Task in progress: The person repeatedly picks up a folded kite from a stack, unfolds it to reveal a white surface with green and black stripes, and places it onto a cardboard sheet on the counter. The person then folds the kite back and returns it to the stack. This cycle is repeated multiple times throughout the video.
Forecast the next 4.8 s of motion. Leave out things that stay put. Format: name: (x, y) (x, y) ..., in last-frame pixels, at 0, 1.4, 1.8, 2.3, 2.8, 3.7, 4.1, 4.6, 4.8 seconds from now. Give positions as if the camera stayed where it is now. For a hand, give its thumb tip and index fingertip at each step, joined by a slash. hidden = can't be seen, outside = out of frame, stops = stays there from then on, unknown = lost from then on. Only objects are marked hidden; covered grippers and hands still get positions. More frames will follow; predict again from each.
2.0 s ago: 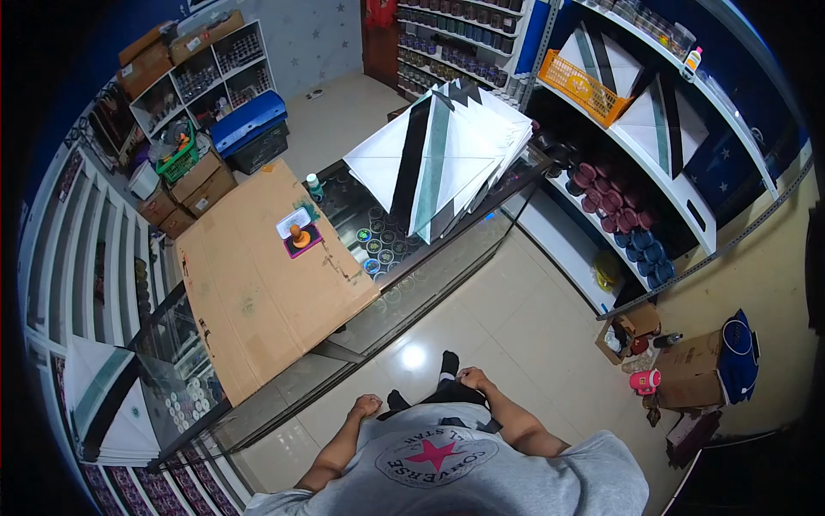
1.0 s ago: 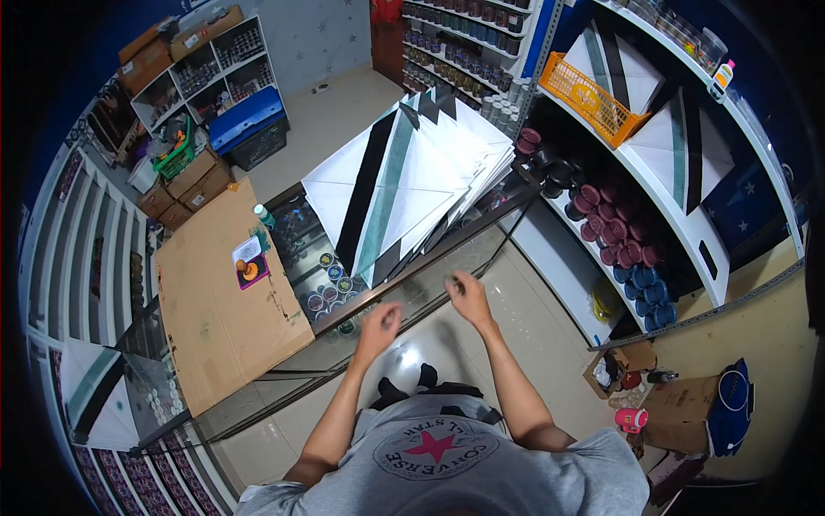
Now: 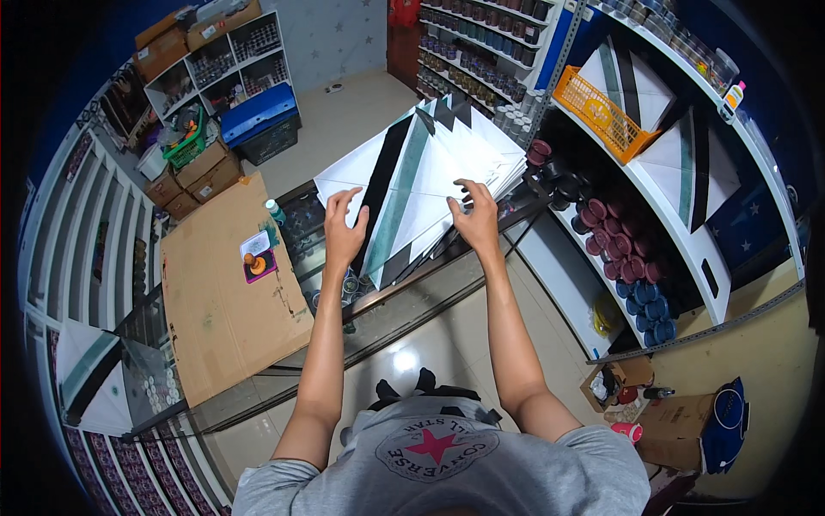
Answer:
white kite with black and pale green stripes: (396, 192) (396, 177) (416, 179) (415, 182) (380, 179) (251, 234) (233, 245) (224, 243) (220, 243)
left hand: (365, 211)/(360, 191) (337, 212)/(333, 199) (314, 185)/(313, 177) (302, 185)/(299, 179) (254, 207)/(254, 201) (155, 300)/(155, 295) (144, 313)/(145, 308) (141, 316)/(140, 311) (138, 318)/(137, 312)
right hand: (452, 201)/(457, 183) (475, 184)/(472, 177) (511, 190)/(508, 182) (508, 189)/(506, 182) (478, 170)/(474, 161) (325, 200)/(318, 194) (293, 213)/(287, 207) (282, 205)/(278, 196) (275, 204)/(271, 196)

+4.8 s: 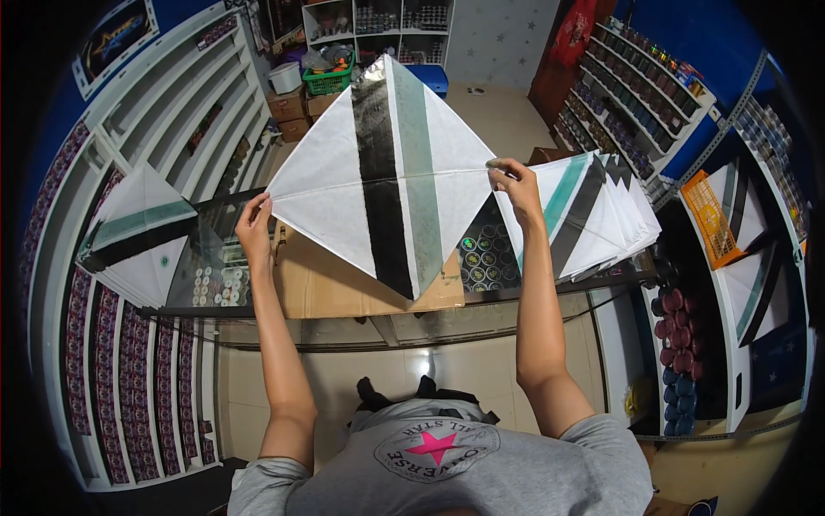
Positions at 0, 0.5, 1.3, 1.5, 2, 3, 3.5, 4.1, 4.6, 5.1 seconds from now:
white kite with black and pale green stripes: (396, 178) (353, 170) (319, 158) (320, 157) (330, 158) (307, 155) (307, 168) (293, 191) (299, 198) (319, 208)
left hand: (267, 200)/(267, 194) (238, 193)/(239, 188) (220, 196)/(221, 190) (225, 196)/(226, 191) (238, 188)/(240, 180) (237, 154)/(239, 146) (234, 143)/(238, 137) (228, 139)/(231, 135) (226, 185)/(224, 178) (249, 219)/(248, 212)
right hand: (490, 173)/(488, 165) (449, 163)/(447, 155) (382, 173)/(382, 161) (376, 178)/(374, 166) (390, 181)/(386, 169) (387, 187)/(385, 176) (393, 198)/(389, 187) (385, 213)/(382, 199) (390, 200)/(381, 190) (390, 186)/(386, 178)

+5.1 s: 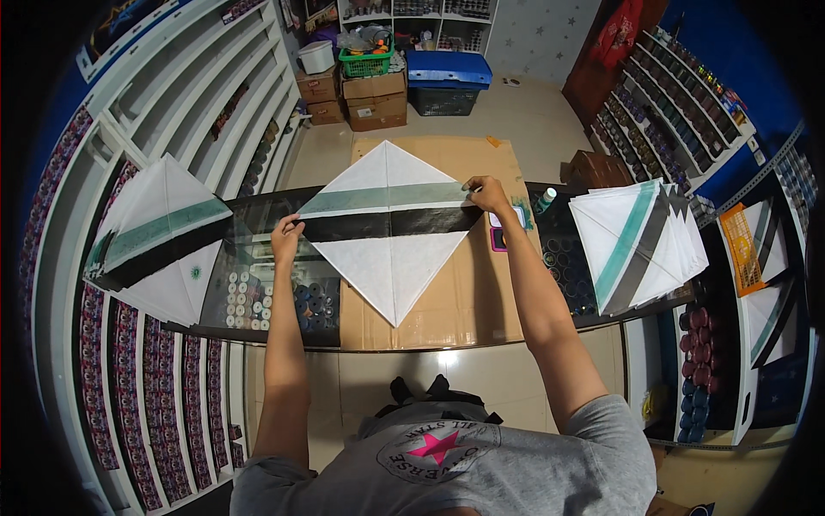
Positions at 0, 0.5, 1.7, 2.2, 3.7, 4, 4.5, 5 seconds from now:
orange-handled rubber stamp: (512, 238) (512, 238) (503, 235) (503, 234) (419, 256) (427, 243) (502, 234) (503, 234)
left hand: (302, 224)/(299, 215) (316, 238)/(311, 229) (374, 244)/(367, 229) stops
right hand: (469, 197)/(463, 187) (466, 199)/(462, 189) (502, 234)/(505, 226) (502, 233)/(507, 225) (420, 261)/(418, 242) (432, 241)/(435, 234) (500, 229)/(506, 225) (500, 233)/(512, 223)

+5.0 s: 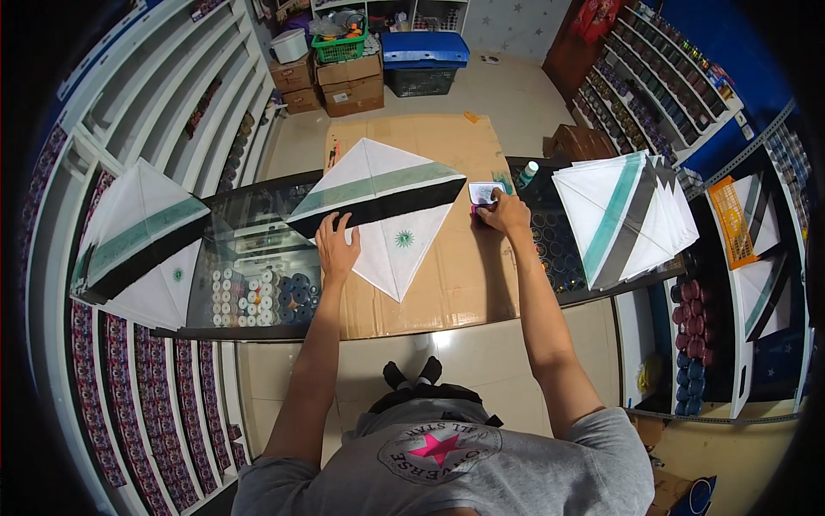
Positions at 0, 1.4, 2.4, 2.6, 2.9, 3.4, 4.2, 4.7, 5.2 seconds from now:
white kite with black and pale green stripes: (378, 203) (381, 176) (378, 147) (386, 145) (397, 147) (388, 152) (245, 240) (193, 278) (181, 277)
left hand: (356, 229)/(349, 214) (288, 192)/(293, 182) (267, 162)/(273, 155) (272, 157)/(278, 150) (276, 152)/(284, 144) (245, 163)/(251, 156) (138, 243)/(138, 236) (111, 285)/(110, 278) (107, 291)/(107, 285)
right hand: (486, 210)/(498, 200) (465, 162)/(469, 147) (472, 122)/(474, 106) (441, 96)/(444, 78) (404, 56)/(403, 40) (415, 51)/(410, 37) (289, 135)/(281, 124) (223, 181)/(218, 169) (210, 186)/(206, 176)

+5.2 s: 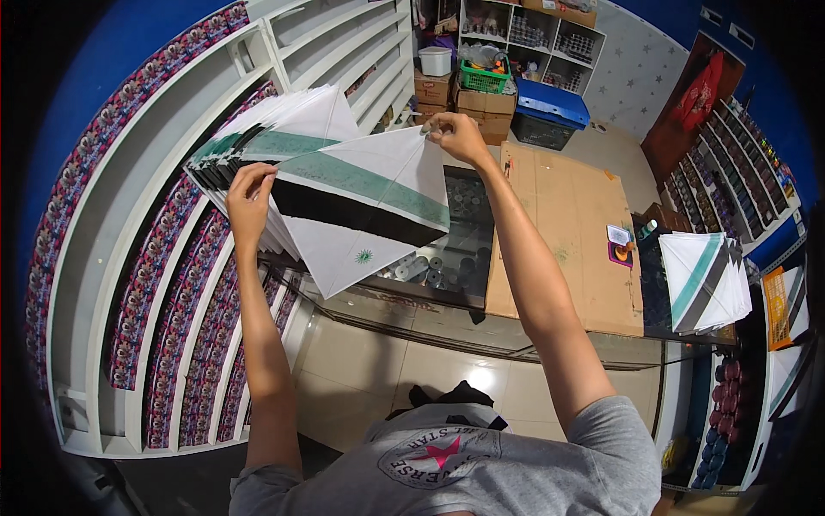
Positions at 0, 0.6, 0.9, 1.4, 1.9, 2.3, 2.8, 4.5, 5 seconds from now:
white kite with black and pale green stripes: (369, 203) (347, 174) (333, 168) (320, 162) stops
left hand: (269, 174)/(272, 168) (259, 161)/(261, 155) (254, 154)/(256, 147) (251, 156)/(251, 147) (259, 156)/(260, 140) (319, 166)/(316, 143) (430, 196)/(432, 174) (488, 400)/(487, 401) (534, 407)/(532, 406)
right hand: (430, 139)/(427, 129) (388, 107)/(380, 100) (364, 104)/(358, 98) (348, 98)/(342, 94) (360, 102)/(359, 89) (410, 130)/(412, 113) (505, 200)/(511, 182) (544, 435)/(543, 434) (577, 440)/(575, 440)

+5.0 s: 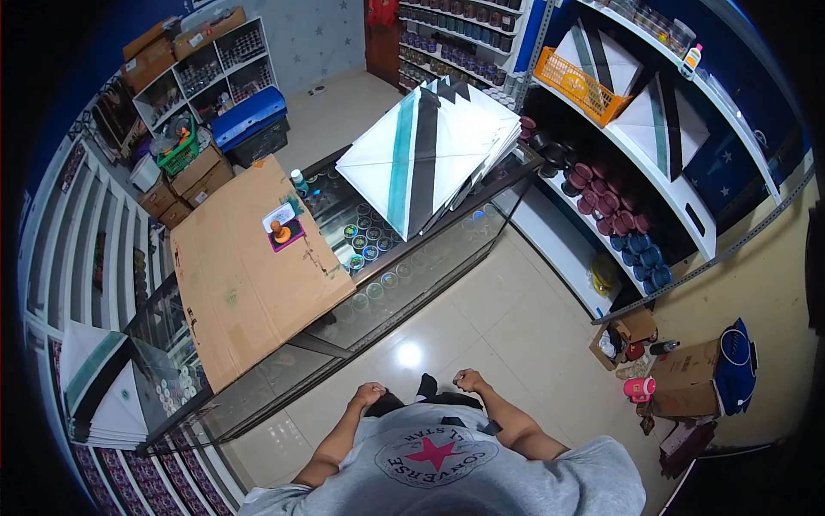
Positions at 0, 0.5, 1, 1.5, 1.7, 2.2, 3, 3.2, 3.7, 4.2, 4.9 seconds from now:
white kite with teal and dark grey stripes: (412, 160) (412, 160) (412, 160) (412, 160) (412, 160) (412, 160) (412, 160) (412, 160) (403, 160) (409, 152) (413, 142)
left hand: (383, 393)/(384, 392) (371, 376)/(374, 377) (398, 272)/(400, 265) (381, 155)/(378, 137) (377, 148)/(373, 131) (378, 170)/(371, 152) (389, 220)/(383, 194) (391, 220)/(385, 194) (390, 218)/(383, 192) (376, 197)/(368, 180) (321, 149)/(312, 139)
right hand: (453, 382)/(454, 383) (444, 360)/(445, 362) (453, 244)/(457, 234) (454, 152)/(461, 140) (453, 145)/(460, 133) (468, 155)/(472, 143) (476, 161)/(481, 152) (477, 161)/(481, 154) (470, 151)/(469, 144) (478, 144)/(476, 138) (499, 141)/(496, 134)

